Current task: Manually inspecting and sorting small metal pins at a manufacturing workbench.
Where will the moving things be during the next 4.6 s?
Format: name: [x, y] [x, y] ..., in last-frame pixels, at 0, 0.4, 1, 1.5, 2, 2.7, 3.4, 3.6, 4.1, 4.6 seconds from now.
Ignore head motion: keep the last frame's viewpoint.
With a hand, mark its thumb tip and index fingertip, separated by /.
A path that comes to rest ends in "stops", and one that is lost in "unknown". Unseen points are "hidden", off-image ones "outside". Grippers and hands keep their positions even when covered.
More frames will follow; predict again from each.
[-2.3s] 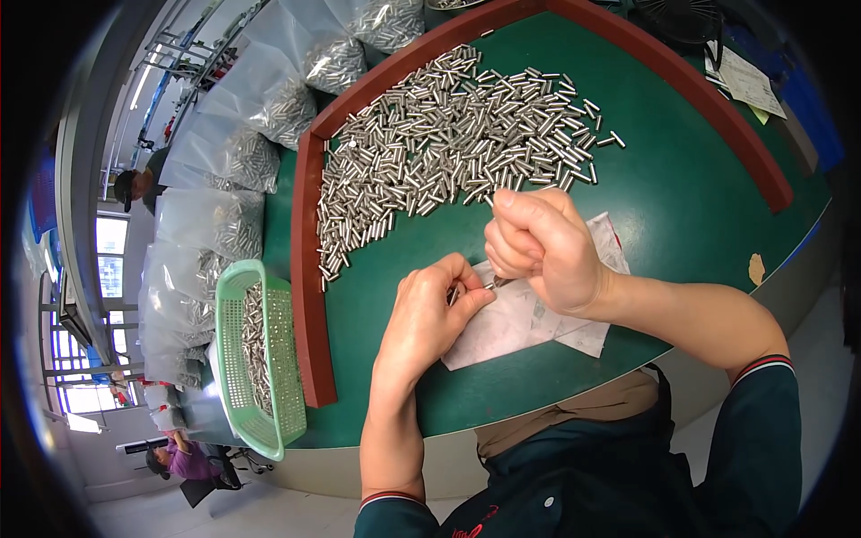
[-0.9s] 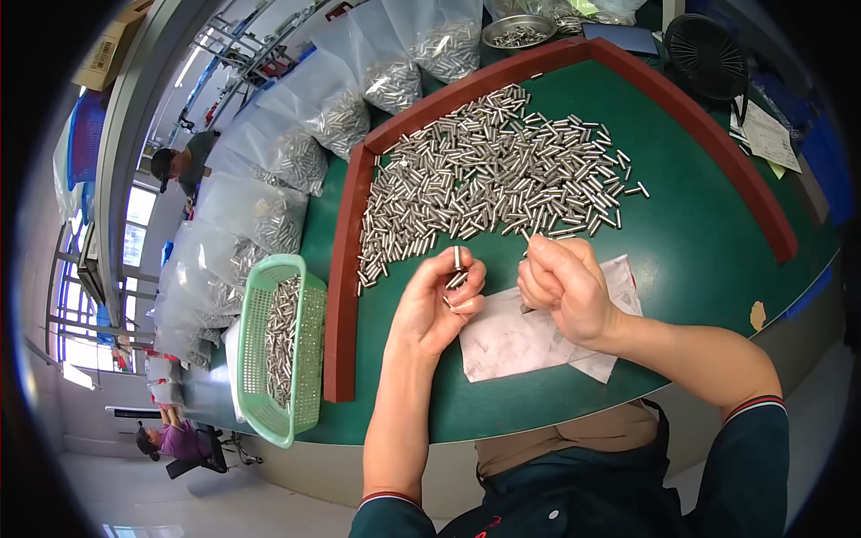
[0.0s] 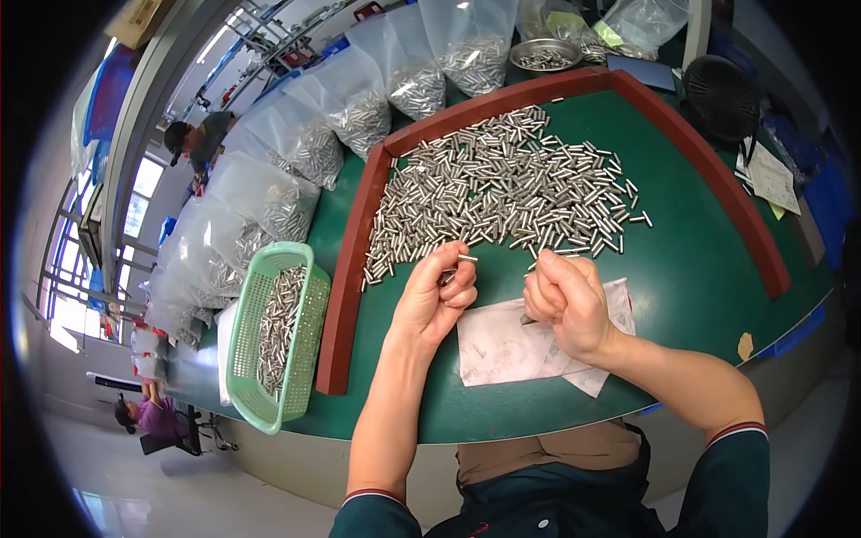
handful of metal pins: [455, 270] [458, 268] [471, 273] [460, 266] [451, 260] [461, 276] [513, 325] [507, 323] [499, 325] [498, 326]
left hand: [455, 248]/[461, 251] [467, 264]/[471, 253] [472, 263]/[482, 258] [452, 243]/[464, 266] [472, 247]/[468, 253] [459, 254]/[470, 247] [510, 316]/[499, 314] [502, 319]/[491, 311] [506, 332]/[488, 326] [504, 336]/[489, 328]

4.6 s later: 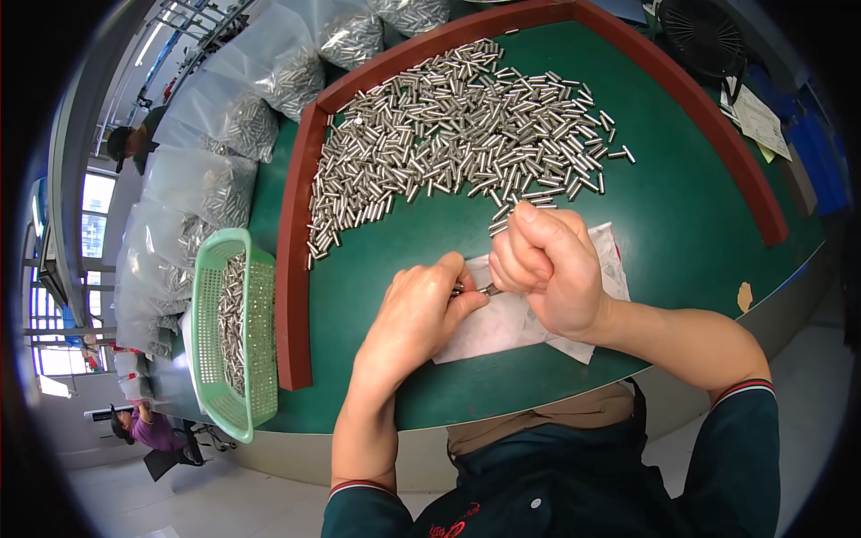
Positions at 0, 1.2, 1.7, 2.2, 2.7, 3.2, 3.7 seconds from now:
handful of metal pins: [467, 289] [436, 253] hidden hidden hidden hidden hidden
left hand: [475, 300]/[457, 293] [454, 251]/[456, 265] [346, 198]/[375, 210] [278, 232]/[244, 225] [483, 231]/[477, 228] [512, 230]/[505, 228] [493, 216]/[494, 218]
right hand: [520, 202]/[547, 270] [509, 217]/[539, 273] [526, 195]/[554, 257] [527, 189]/[555, 253] [613, 104]/[623, 183] [595, 126]/[613, 200] [593, 113]/[614, 181]

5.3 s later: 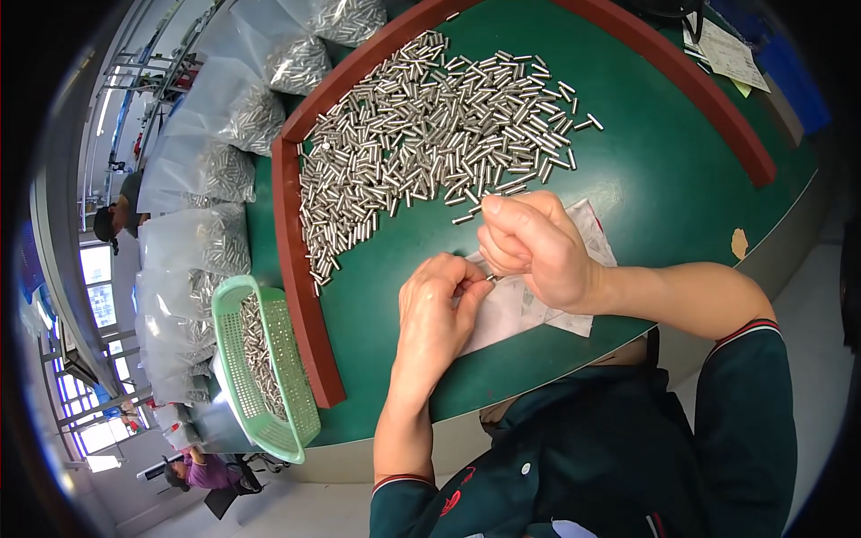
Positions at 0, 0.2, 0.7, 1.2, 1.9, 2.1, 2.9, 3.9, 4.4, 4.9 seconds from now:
handful of metal pins: [484, 280] [485, 279] [433, 247] [428, 247] [436, 239] [438, 237] [422, 230] [422, 229] [418, 235] [416, 236]
left hand: [481, 286]/[470, 282] [481, 285]/[470, 281] [418, 242]/[434, 233] [415, 239]/[433, 232] [459, 226]/[448, 219] [456, 223]/[449, 223] [406, 217]/[427, 210] [410, 225]/[423, 216] [403, 224]/[420, 217] [402, 223]/[416, 216]

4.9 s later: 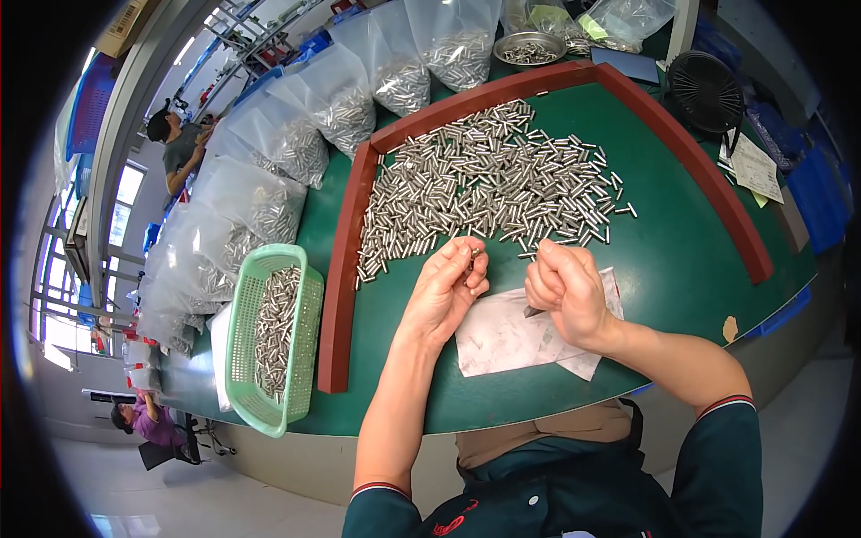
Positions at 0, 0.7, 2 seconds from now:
small metal scraper blade: [533, 312] [564, 255] [545, 273]
left hand: [464, 246]/[477, 245] [517, 259]/[508, 254] [469, 242]/[487, 241]
right hand: [543, 241]/[562, 290] [602, 174]/[610, 232] [592, 188]/[603, 242]

